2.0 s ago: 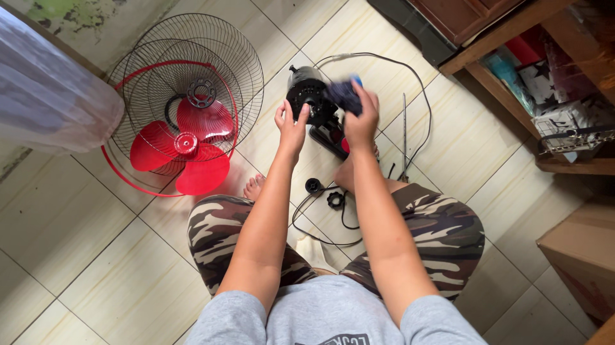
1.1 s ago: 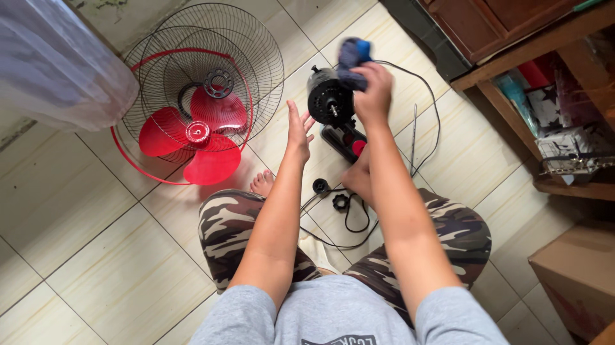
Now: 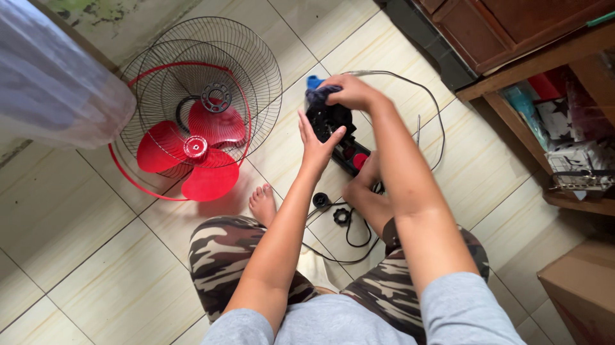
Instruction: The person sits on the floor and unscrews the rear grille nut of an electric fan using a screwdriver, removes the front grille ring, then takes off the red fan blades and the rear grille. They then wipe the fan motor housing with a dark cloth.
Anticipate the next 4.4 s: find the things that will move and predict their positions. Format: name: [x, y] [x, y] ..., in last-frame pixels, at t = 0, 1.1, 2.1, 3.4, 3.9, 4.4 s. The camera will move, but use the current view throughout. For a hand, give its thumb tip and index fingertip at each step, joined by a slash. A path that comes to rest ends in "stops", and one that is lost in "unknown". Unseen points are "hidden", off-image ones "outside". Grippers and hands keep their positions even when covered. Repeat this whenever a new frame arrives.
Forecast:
dark blue cloth: [319, 92] [320, 94] [317, 172] [338, 168] [359, 110] [350, 151]
black fan motor with base: [332, 123] [332, 121] [336, 122] [338, 116] [333, 110] [332, 117]
left hand: [346, 127]/[296, 104] [329, 142]/[295, 111] [330, 125]/[301, 106] [324, 121]/[312, 110] [321, 113]/[312, 106] [315, 115]/[309, 109]
right hand: [323, 102]/[312, 92] [328, 87]/[316, 82] [314, 175]/[312, 155] [360, 156]/[358, 153] [350, 130]/[348, 103] [359, 154]/[348, 144]

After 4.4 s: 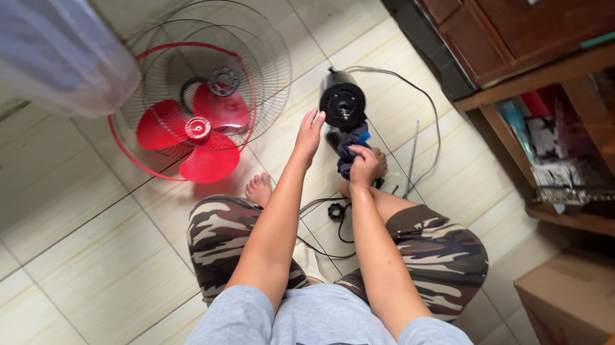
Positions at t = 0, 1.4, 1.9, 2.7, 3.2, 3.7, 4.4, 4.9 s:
dark blue cloth: [352, 147] [335, 151] [346, 137] [356, 124] [374, 135] [401, 99] outside [343, 68]
black fan motor with base: [343, 108] [339, 111] [370, 87] [388, 85] [390, 112] stops
black wire rear fan grille: [218, 73] [218, 73] [218, 73] [218, 73] [216, 72] [224, 82] [473, 103] [447, 46]
left hand: [323, 108]/[315, 102] [270, 128]/[255, 133] [275, 127]/[261, 128] [257, 130]/[256, 132] [245, 126]/[249, 125] [265, 126]/[246, 119] [348, 112]/[363, 70] [302, 86]/[340, 59]
right hand: [361, 151]/[350, 140] [332, 133]/[353, 117] [351, 112]/[366, 102] [373, 101]/[376, 109] [386, 115]/[385, 119] [438, 77]/[404, 72] [527, 43]/[564, 8] [331, 121]/[331, 104]

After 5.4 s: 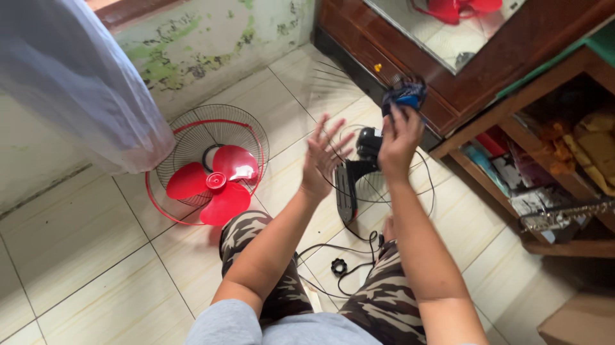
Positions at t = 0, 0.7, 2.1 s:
dark blue cloth: [405, 98] [323, 125] [316, 120]
black wire rear fan grille: [394, 105] [387, 93] [399, 104]
left hand: [306, 138]/[324, 113] [290, 134]/[319, 118] [302, 135]/[328, 125]
right hand: [388, 118]/[394, 103] [329, 151]/[314, 141] [329, 148]/[323, 128]

